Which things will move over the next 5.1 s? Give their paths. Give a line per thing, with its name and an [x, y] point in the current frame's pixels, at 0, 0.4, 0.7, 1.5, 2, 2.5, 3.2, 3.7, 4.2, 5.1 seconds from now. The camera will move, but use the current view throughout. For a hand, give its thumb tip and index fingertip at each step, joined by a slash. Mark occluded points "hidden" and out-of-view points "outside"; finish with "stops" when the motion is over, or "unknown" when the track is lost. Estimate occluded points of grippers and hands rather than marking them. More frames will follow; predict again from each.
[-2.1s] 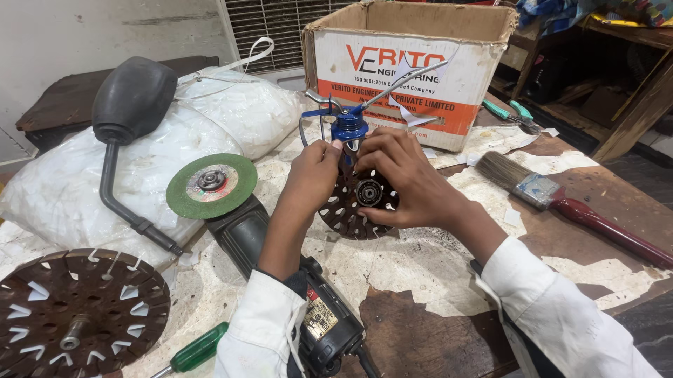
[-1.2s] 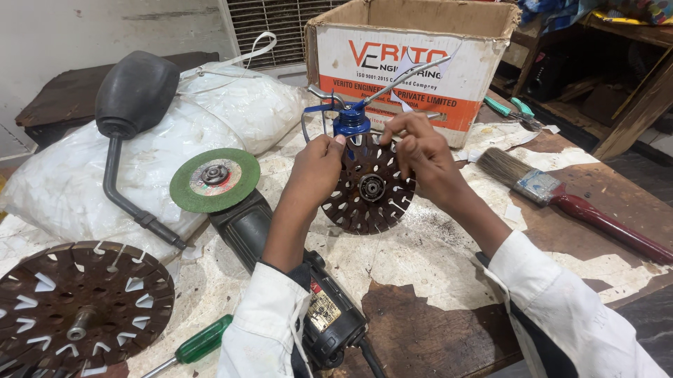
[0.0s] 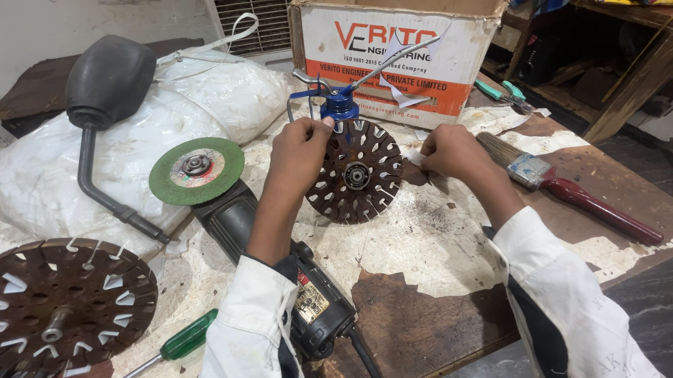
brown slotted fan stator with bearing: [354, 174] [357, 174] [361, 177] [358, 177] [358, 177] [359, 174] [368, 174] [374, 172] stops
small white insulation paper piece: [415, 159] [401, 121] [369, 138] [359, 122] [363, 137] [377, 123] hidden hidden hidden hidden
left hand: [330, 120]/[325, 138] [333, 124]/[325, 111] [342, 131]/[335, 111] [354, 126]/[345, 112] [355, 133]/[348, 129] [328, 129]/[323, 118] [371, 163]/[376, 130] [378, 171]/[387, 144] [375, 172]/[385, 140] [388, 151]/[389, 140]
right hand: [423, 164]/[427, 159] [408, 120]/[401, 118] [381, 135]/[363, 125] [360, 144]/[367, 98] [364, 148]/[362, 121] [382, 123]/[384, 115] [374, 135]/[375, 123] [387, 133]/[388, 124] [380, 134]/[382, 124] [375, 172]/[371, 106]

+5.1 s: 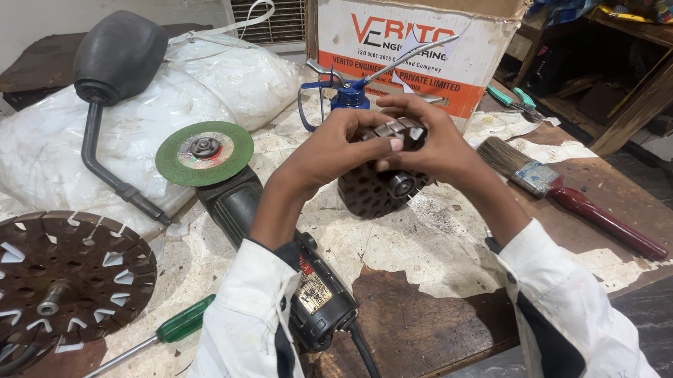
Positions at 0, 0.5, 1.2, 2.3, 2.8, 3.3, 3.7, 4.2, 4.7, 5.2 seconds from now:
left hand: [397, 148]/[398, 138] [393, 136]/[385, 131] [383, 131]/[366, 117] [361, 120]/[370, 131] [367, 121]/[370, 133] [369, 122]/[370, 134] [369, 126]/[373, 137] stops
right hand: [381, 170]/[381, 103] [375, 153]/[384, 114] [369, 160]/[381, 123] [389, 121]/[370, 114] [391, 126]/[376, 115] [392, 127]/[378, 116] [398, 134]/[376, 117] [398, 131]/[378, 119] [400, 135]/[380, 121] [399, 137]/[381, 122]

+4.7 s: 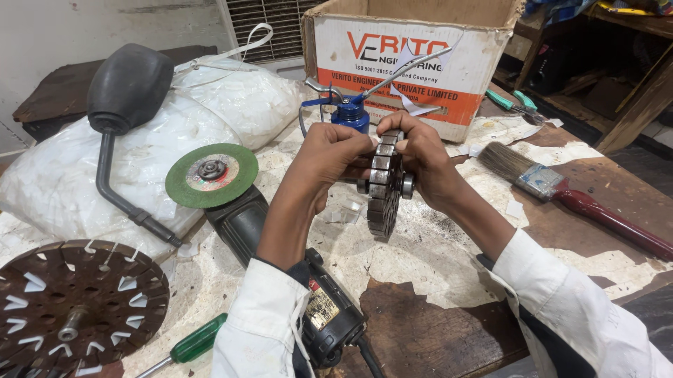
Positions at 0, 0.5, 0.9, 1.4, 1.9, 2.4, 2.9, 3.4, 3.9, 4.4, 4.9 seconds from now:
brown slotted fan stator with bearing: [385, 185] [384, 185] [381, 184] [391, 184] [390, 184] [390, 185] [395, 186] [388, 184] [391, 183] [382, 175] [368, 178]
left hand: [374, 140]/[375, 151] [371, 141]/[373, 151] [367, 141]/[364, 152] [381, 143]/[385, 149] [381, 147]/[384, 146] [382, 146]/[385, 145] [382, 150]/[382, 150] [379, 145]/[381, 140] [383, 140]/[383, 141] [360, 115]/[370, 149] [360, 139]/[337, 145]
right hand: [401, 145]/[381, 132] [401, 147]/[381, 134] [396, 147]/[377, 135] [408, 145]/[380, 134] [408, 145]/[382, 135] [407, 146]/[382, 138] [411, 149]/[377, 134] [405, 146]/[383, 134] [404, 145]/[387, 132] [426, 98]/[401, 96] [462, 150]/[472, 139]

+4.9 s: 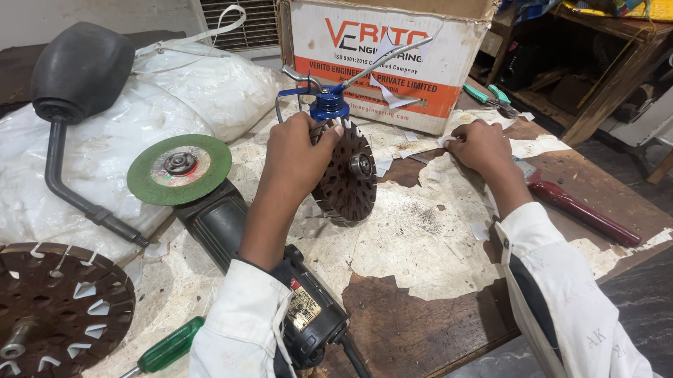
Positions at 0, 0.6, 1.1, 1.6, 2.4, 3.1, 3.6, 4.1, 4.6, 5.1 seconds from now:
small white insulation paper piece: [447, 140] [427, 123] [371, 153] [361, 136] [362, 133] [353, 122] [362, 128] [343, 142] [352, 132] [353, 133]
left hand: [339, 131]/[316, 137] [325, 110]/[319, 132] [360, 120]/[347, 124] [348, 136]/[351, 125] [301, 110]/[302, 112] [344, 121]/[343, 109] [333, 107]/[335, 102] [323, 114]/[323, 139] [338, 123]/[342, 122] [341, 125]/[343, 129]
right hand: [439, 142]/[449, 132] [430, 121]/[431, 119] [379, 149]/[369, 140] [371, 138]/[363, 120] [367, 135]/[359, 119] [355, 148]/[358, 110] [367, 130]/[366, 122] [352, 148]/[351, 137] [365, 141]/[363, 127] [366, 140]/[363, 127]

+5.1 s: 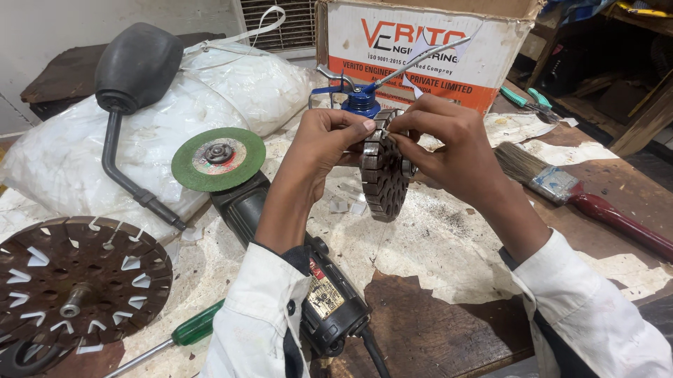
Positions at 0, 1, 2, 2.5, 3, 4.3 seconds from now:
small white insulation paper piece: [383, 132] [387, 134] [381, 147] [402, 129] [389, 134] [384, 137]
left hand: [371, 124]/[372, 129] [375, 125]/[376, 129] [368, 123]/[370, 126] [361, 124]/[359, 127] [368, 129]/[364, 123] [373, 139]/[373, 126]
right hand: [395, 140]/[394, 127] [397, 143]/[397, 133] [390, 154]/[385, 137] [406, 137]/[406, 124] [393, 137]/[397, 133] [391, 140]/[392, 133]

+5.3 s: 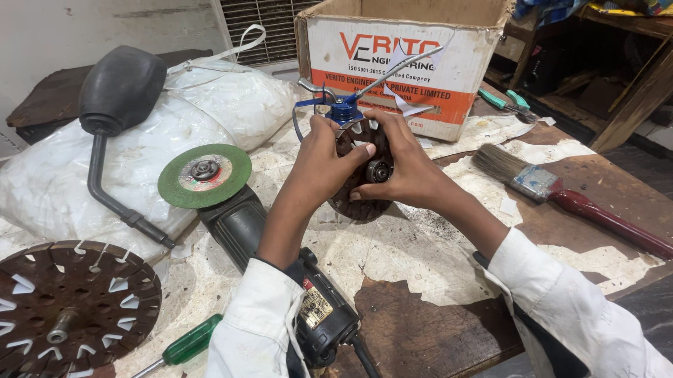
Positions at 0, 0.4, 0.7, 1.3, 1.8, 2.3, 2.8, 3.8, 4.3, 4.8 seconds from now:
brown slotted fan stator with bearing: [364, 171] [363, 172] [362, 172] [361, 174] [367, 173] [373, 174] [374, 173] [380, 173] [377, 172] [362, 171]
small white insulation paper piece: hidden hidden hidden [353, 150] [371, 132] [381, 132] [386, 131] [395, 130] [384, 130] hidden
left hand: [372, 147]/[336, 132] [367, 147]/[337, 132] [364, 149]/[337, 131] [335, 114]/[338, 140] [346, 126]/[353, 148] [361, 126]/[372, 149] [367, 126]/[369, 161] [380, 124]/[370, 150] [367, 123]/[366, 144] [358, 142]/[335, 134]
right hand: [357, 197]/[365, 109] [359, 196]/[366, 113] [358, 195]/[367, 114] [357, 170]/[362, 115] [371, 148]/[378, 120] [382, 146]/[385, 120] [385, 145]/[385, 118] [394, 144]/[396, 117] [382, 149]/[390, 116] [352, 186]/[362, 108]

